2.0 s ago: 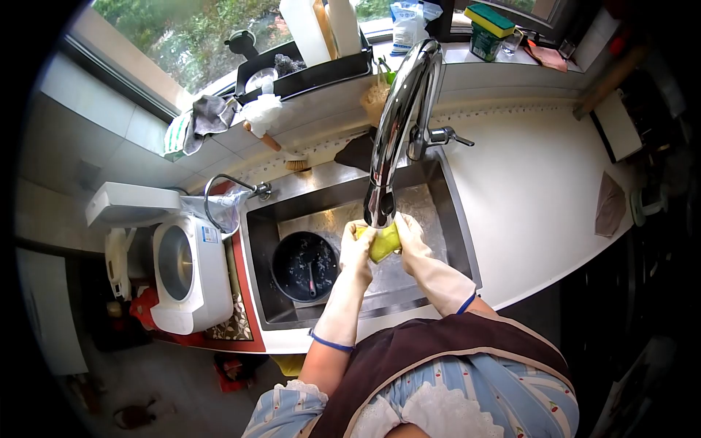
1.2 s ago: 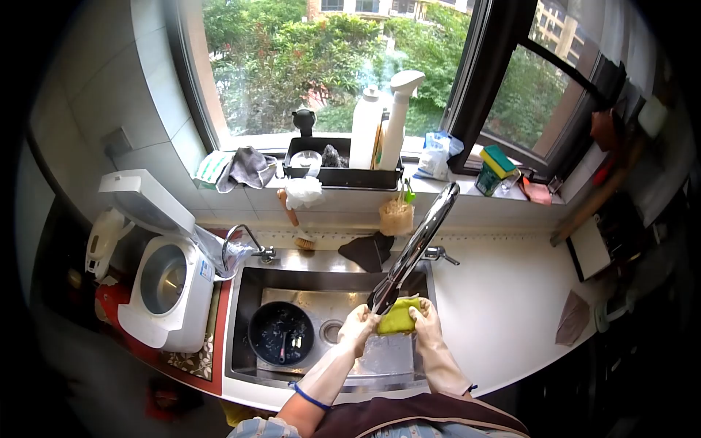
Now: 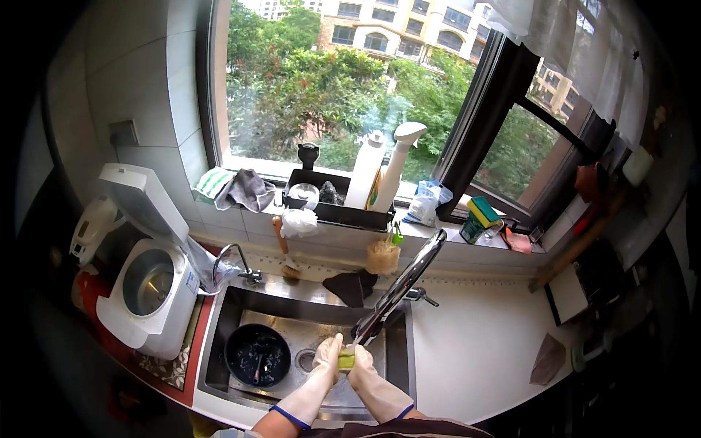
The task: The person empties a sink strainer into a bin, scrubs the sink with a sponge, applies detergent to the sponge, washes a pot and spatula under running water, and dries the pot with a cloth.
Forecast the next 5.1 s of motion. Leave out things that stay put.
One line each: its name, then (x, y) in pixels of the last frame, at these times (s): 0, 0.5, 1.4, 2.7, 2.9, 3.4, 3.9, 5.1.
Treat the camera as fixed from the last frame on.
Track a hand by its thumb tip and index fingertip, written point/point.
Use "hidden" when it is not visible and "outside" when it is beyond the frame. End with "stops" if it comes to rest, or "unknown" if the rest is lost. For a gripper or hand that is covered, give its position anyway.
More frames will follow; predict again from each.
yellow-green dish sponge: (346, 359) (339, 346) (349, 358) (349, 356) (349, 355) (345, 349) (355, 353) (346, 352)
left hand: (338, 337)/(342, 347) (352, 345)/(334, 328) (346, 343)/(346, 346) (346, 344)/(353, 347) (330, 337)/(340, 342) (329, 344)/(326, 333) (344, 344)/(341, 336) (343, 335)/(339, 334)
right hand: (356, 340)/(348, 345) (345, 344)/(355, 338) (356, 342)/(349, 346) (349, 342)/(344, 350) (356, 340)/(348, 341) (363, 349)/(363, 335) (365, 345)/(367, 338) (365, 338)/(359, 336)

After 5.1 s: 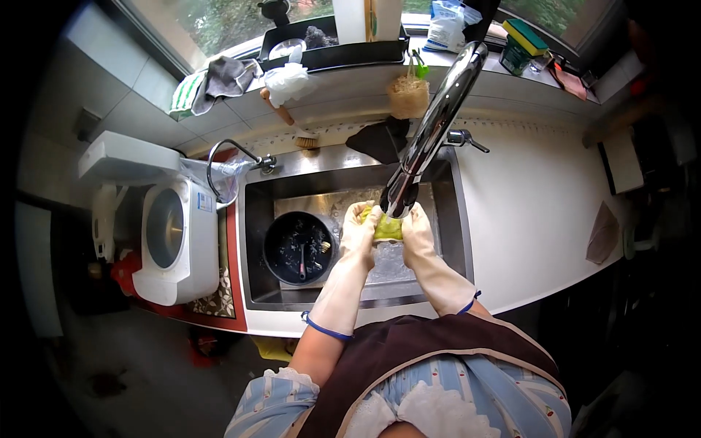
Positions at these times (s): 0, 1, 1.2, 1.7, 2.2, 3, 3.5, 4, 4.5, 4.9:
left hand: (376, 206)/(372, 204) (391, 211)/(377, 207) (390, 215)/(382, 213) (386, 215)/(387, 214) (386, 232)/(374, 200) (387, 214)/(384, 214) (388, 224)/(384, 200) (379, 225)/(365, 209) (394, 220)/(385, 217) (396, 224)/(395, 225)
right hand: (404, 205)/(397, 202) (363, 231)/(395, 203) (371, 225)/(385, 217) (412, 204)/(395, 210) (412, 209)/(412, 192) (388, 218)/(383, 222) (402, 209)/(396, 208) (397, 214)/(396, 201) (375, 220)/(381, 213) (402, 213)/(387, 221)

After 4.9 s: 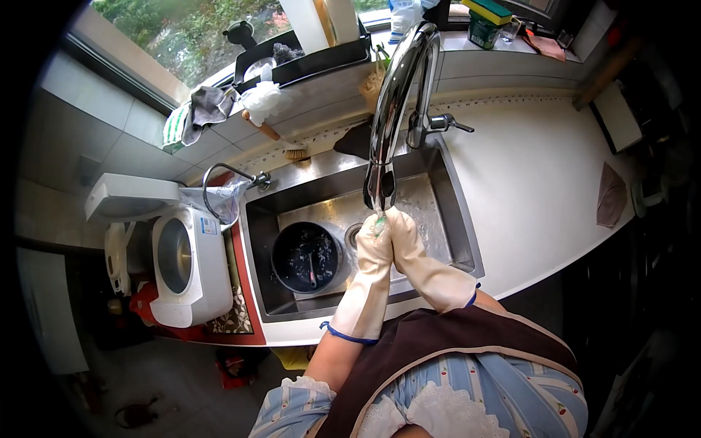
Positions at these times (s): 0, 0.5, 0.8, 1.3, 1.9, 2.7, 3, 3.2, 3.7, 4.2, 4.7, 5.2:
yellow-green dish sponge: (379, 224) (388, 218) (380, 225) (377, 225) (403, 222) (405, 240) (406, 245) (392, 222) (384, 223) (386, 223) (376, 218) (386, 214)
left hand: (388, 218)/(388, 219) (380, 212)/(379, 207) (379, 215)/(391, 210) (374, 215)/(387, 209) (416, 239)/(409, 247) (428, 253)/(422, 253) (410, 242)/(405, 240) (402, 233)/(399, 235) (383, 220)/(382, 221) (380, 225)/(373, 216) (379, 206)/(366, 194) (374, 206)/(378, 207)
right hand: (392, 206)/(380, 217) (398, 204)/(393, 194) (418, 194)/(408, 197) (463, 136)/(470, 136) (394, 230)/(386, 226) (413, 219)/(406, 231) (403, 214)/(401, 221) (413, 163)/(409, 168) (395, 199)/(392, 200) (398, 216)/(394, 195) (370, 231)/(380, 198) (371, 213)/(371, 214)

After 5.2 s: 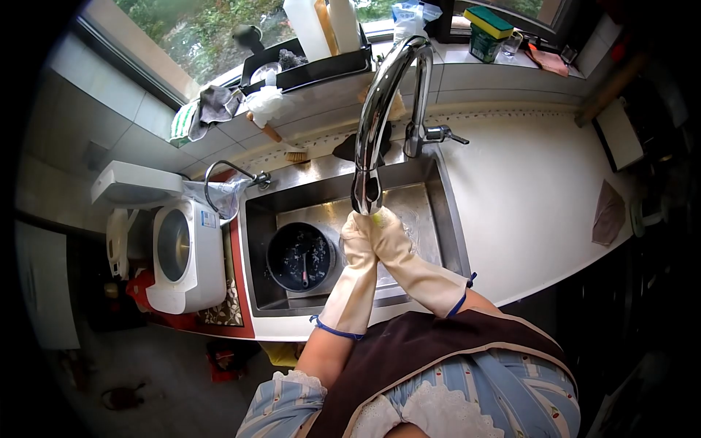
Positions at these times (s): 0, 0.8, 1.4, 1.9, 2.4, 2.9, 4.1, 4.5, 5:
yellow-green dish sponge: (376, 219) (358, 213) (362, 221) (364, 220) (366, 233) (389, 225) hidden (375, 265) (251, 56)
left hand: (365, 211)/(369, 212) (366, 205)/(351, 189) (373, 209)/(372, 206) (381, 213)/(365, 204) (372, 222)/(372, 226) (389, 220)/(403, 225) (412, 262)/(409, 260) (367, 271)/(364, 272) (262, 67)/(230, 67)
right hand: (360, 217)/(360, 218) (356, 215)/(366, 199) (379, 207)/(365, 219) (384, 202)/(371, 196) (438, 171)/(441, 177) (419, 185)/(422, 192) (400, 234)/(396, 243) (412, 253)/(419, 251) (419, 270)/(424, 271)

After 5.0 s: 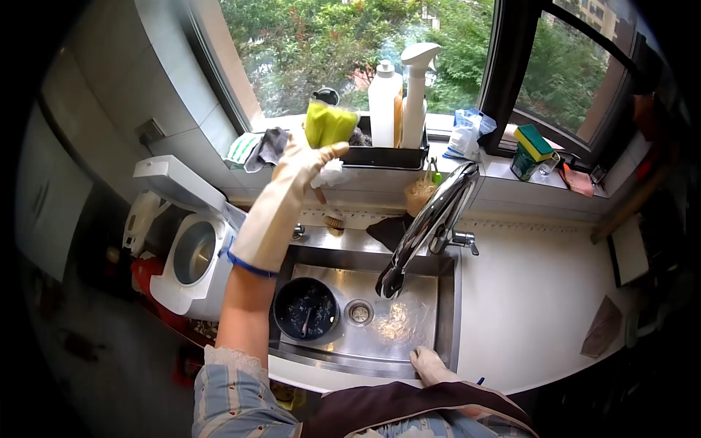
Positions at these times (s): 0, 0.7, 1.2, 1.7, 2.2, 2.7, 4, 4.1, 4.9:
yellow-green dish sponge: (329, 124) (334, 136) (334, 136) (334, 136) (337, 107) (392, 339) (380, 315) stops
black inner pot: (305, 309) (307, 310) (348, 311) (384, 317) (391, 315) stops
black rice spatula: (307, 320) (307, 320) (307, 320) (307, 320) (307, 320) (307, 320) hidden hidden (366, 328)
left hand: (339, 145)/(310, 130) (287, 326)/(281, 326) (324, 328)/(324, 323) (344, 235)/(338, 226) (330, 125)/(327, 118) (388, 346)/(389, 343) (371, 330)/(373, 323) (373, 328)/(370, 324) (359, 332)/(370, 324)
right hand: (412, 353)/(416, 355) (422, 327)/(420, 329) (460, 237)/(459, 242) (424, 290)/(418, 293) (427, 315)/(422, 317) (394, 335)/(394, 331) (382, 322)/(380, 312) (382, 319)/(381, 310) (385, 310)/(383, 306)

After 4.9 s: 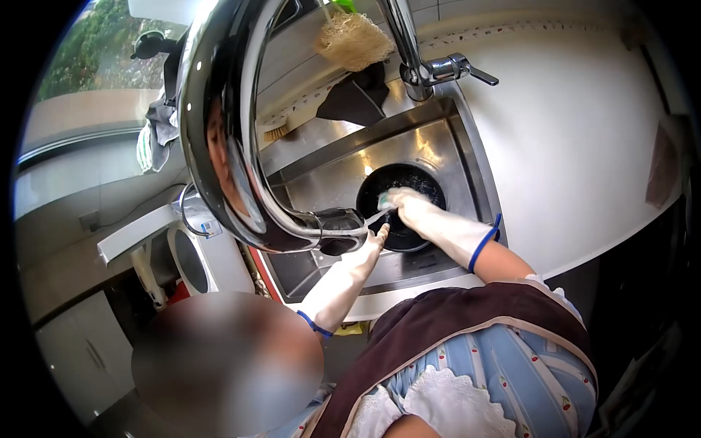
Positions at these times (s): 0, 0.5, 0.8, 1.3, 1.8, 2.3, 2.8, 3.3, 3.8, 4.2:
yellow-green dish sponge: (387, 201) (401, 197) (386, 209) (408, 190) (387, 206) (395, 201) (391, 208) (407, 202) (398, 208) (409, 197)
black rice spatula: (387, 222) (385, 224) (384, 224) (394, 219) (390, 233) (388, 225) (388, 235) (396, 229) (392, 232) (397, 235)
left hand: (375, 243)/(384, 224) (361, 248)/(369, 231) (379, 234)/(379, 217) (387, 241)/(388, 235) (394, 239)/(400, 238) (386, 243)/(391, 240) (387, 250)/(393, 243) (389, 267)/(395, 251) (388, 251)/(394, 247) (392, 268)/(393, 255)
right hand: (396, 195)/(393, 189) (411, 193)/(410, 191) (396, 224)/(391, 211) (408, 191)/(407, 182) (389, 208)/(389, 196) (399, 206)/(397, 192) (388, 217)/(386, 202) (411, 189)/(406, 197) (407, 204)/(400, 198) (404, 195)/(404, 201)

